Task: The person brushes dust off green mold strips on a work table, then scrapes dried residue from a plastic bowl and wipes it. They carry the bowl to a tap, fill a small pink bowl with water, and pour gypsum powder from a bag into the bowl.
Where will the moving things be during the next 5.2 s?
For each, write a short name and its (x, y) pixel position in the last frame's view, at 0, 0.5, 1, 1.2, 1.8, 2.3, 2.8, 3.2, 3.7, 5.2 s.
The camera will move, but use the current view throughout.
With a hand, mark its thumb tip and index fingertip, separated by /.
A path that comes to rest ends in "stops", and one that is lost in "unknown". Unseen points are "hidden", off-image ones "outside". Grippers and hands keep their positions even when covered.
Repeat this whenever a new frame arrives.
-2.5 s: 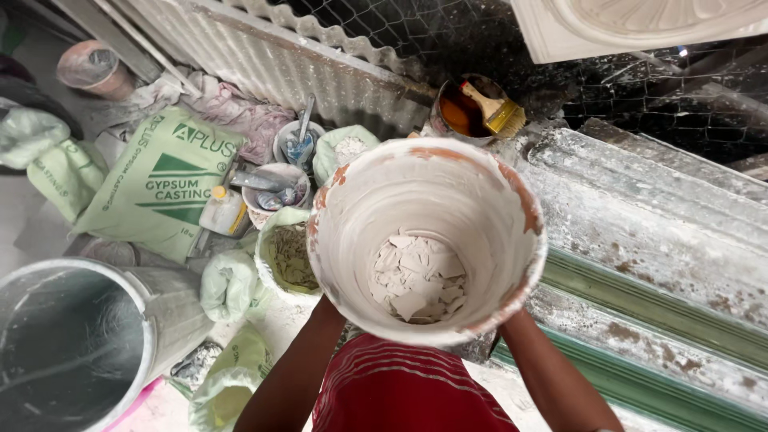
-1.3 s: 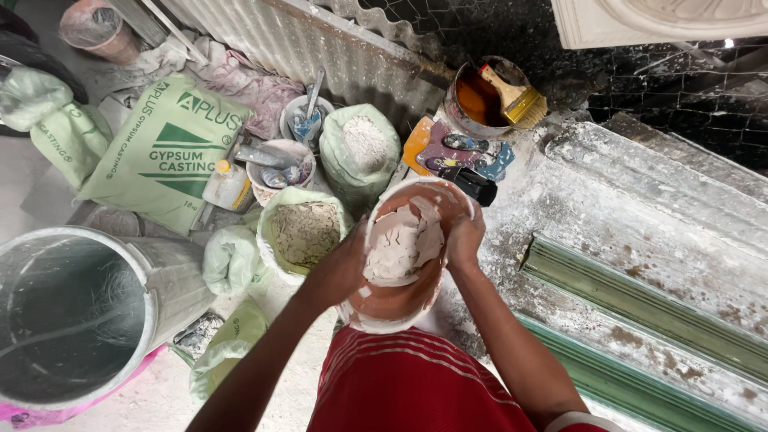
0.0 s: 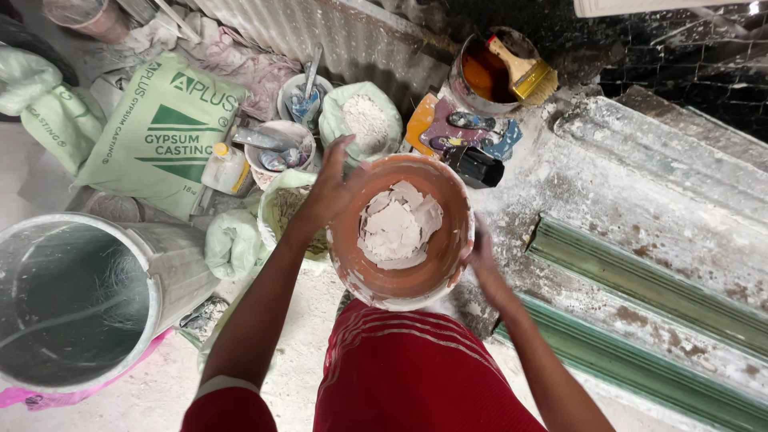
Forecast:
orange plastic bowl: (401, 230) (409, 227) (411, 227) (411, 226) (418, 235) (424, 240) (413, 236) (419, 236) (386, 229) (281, 176)
left hand: (371, 168)/(355, 133) (351, 210)/(343, 194) (347, 244)/(340, 229) (343, 237)/(341, 231) (366, 234)/(357, 206) (364, 239)/(353, 217) (360, 242)/(346, 221) (332, 228)/(344, 211) (316, 229)/(328, 215) (338, 227)/(290, 175)
right hand: (464, 244)/(479, 214) (457, 217)/(463, 185) (455, 192)/(467, 180) (461, 215)/(476, 192) (463, 203)/(474, 194) (493, 211)/(490, 207) (477, 215)/(487, 211) (502, 217)/(495, 201) (436, 228)/(446, 207) (371, 171)/(348, 172)

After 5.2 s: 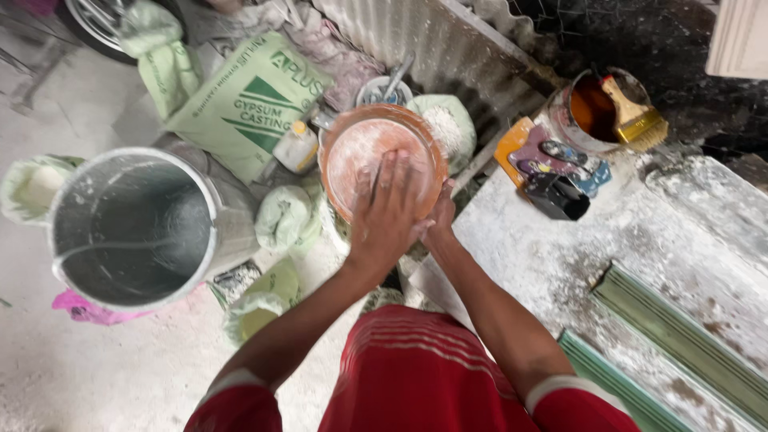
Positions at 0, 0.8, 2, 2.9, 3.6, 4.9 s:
orange plastic bowl: (382, 162) (491, 257) (484, 275) (494, 265) (490, 239) (472, 238)
wide paintbrush with wooden handle: (631, 115) (631, 115) (636, 109) (596, 84) hidden (465, 265)
left hand: (444, 219)/(413, 159) (443, 180)/(468, 191) (653, 107)/(633, 107) (592, 84)/(590, 55) (504, 240)/(502, 227) (488, 266)/(483, 251)
right hand: (455, 179)/(429, 175) (554, 264)/(558, 225) (553, 280)/(556, 266) (555, 284)/(545, 272) (518, 308)/(546, 258) (504, 301)/(535, 265)

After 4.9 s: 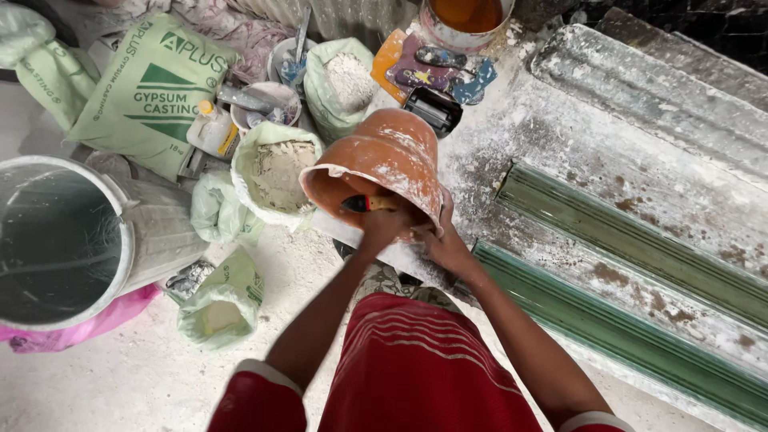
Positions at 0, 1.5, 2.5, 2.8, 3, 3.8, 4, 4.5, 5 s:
orange plastic bowl: (378, 174) (380, 182) (391, 200) (372, 208) (367, 200) (362, 208) (366, 209) (357, 199) (369, 200)
wide paintbrush with wooden handle: (374, 203) (375, 189) (368, 174) (372, 181) (384, 217) (391, 229) (386, 206) (351, 210) (365, 213)
left hand: (400, 199)/(392, 185) (375, 196)/(370, 192) (376, 180)/(378, 149) (410, 206)/(407, 209) (399, 191)/(393, 194) (385, 208)/(390, 203) (375, 205)/(366, 200) (357, 228)/(357, 202) (357, 215)/(354, 200)
right hand: (424, 230)/(446, 188) (430, 238)/(443, 170) (431, 163)/(429, 130) (411, 165)/(396, 143) (396, 165)/(383, 144) (362, 159)/(351, 142) (366, 155)/(357, 141) (358, 143)/(351, 129) (393, 136)/(376, 125)

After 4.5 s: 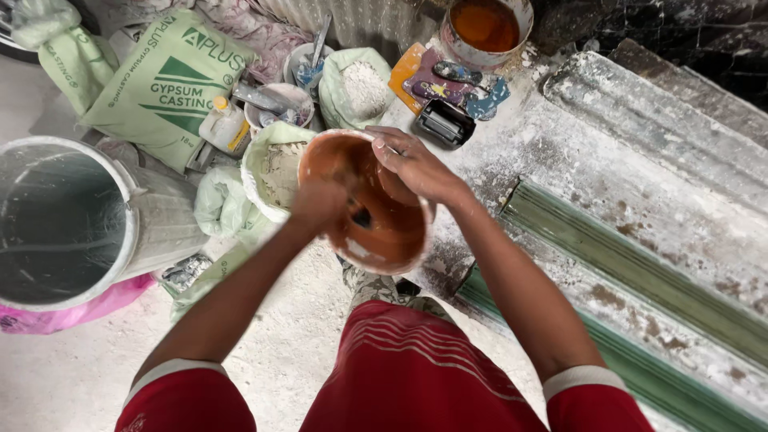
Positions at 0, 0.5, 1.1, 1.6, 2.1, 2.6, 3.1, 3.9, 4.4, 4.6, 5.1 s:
orange plastic bowl: (366, 202) (383, 212) (443, 202) (501, 277) (541, 392) outside outside outside outside outside outside
wide paintbrush with wooden handle: (359, 212) (372, 217) (326, 100) (520, 23) (541, 38) hidden hidden hidden hidden hidden hidden
left hand: (362, 231)/(364, 206) (363, 219)/(361, 203) (347, 109)/(349, 106) (529, 22)/(526, 36) (526, 158)/(528, 144) outside outside outside outside outside outside
right hand: (373, 147)/(366, 134) (407, 143)/(391, 132) (483, 231)/(488, 215) (505, 357)/(498, 344) outside outside outside outside outside outside outside

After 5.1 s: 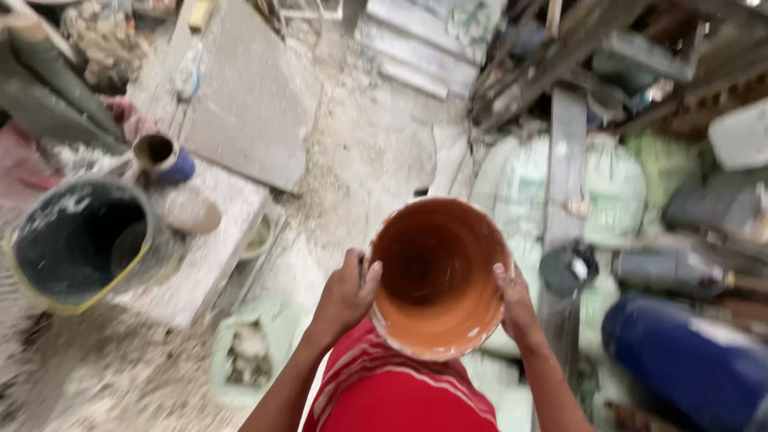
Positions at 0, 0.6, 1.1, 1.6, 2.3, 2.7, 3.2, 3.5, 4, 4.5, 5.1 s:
orange plastic bowl: (438, 278) outside outside outside outside (332, 93) (319, 52) stops
small pink plastic bowl (dipper): hidden outside outside outside outside outside outside outside (220, 58) (288, 45) (287, 40)
left hand: (377, 265)/(364, 261) outside outside outside (398, 15)/(396, 35) (358, 121)/(364, 132) (308, 99)/(308, 111) (199, 1)/outside (277, 56)/(263, 58) (309, 43)/(314, 50) (305, 38)/(312, 46)
right hand: (499, 265)/(493, 247) outside outside outside outside (317, 21)/(307, 39) (320, 27)/(310, 41) outside/(290, 1) (293, 9)/(284, 10) (279, 10)/(275, 11) (277, 6)/(274, 10)

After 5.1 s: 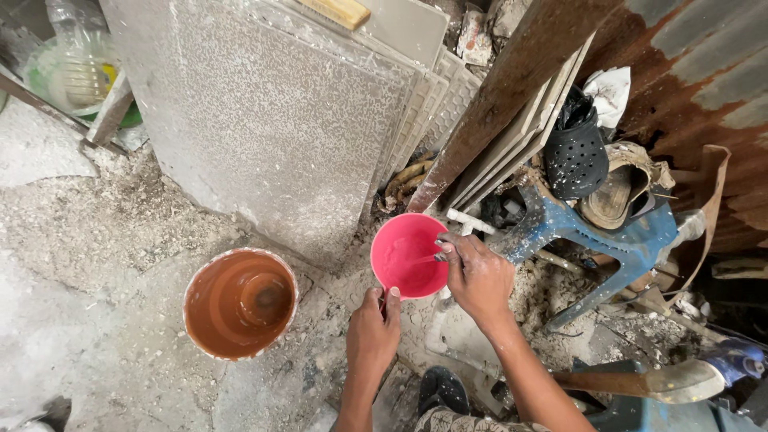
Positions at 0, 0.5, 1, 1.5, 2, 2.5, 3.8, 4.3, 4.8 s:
right hand: (446, 244)/(444, 236) (464, 248)/(448, 232) (467, 252)/(446, 239) (475, 254)/(451, 239) stops

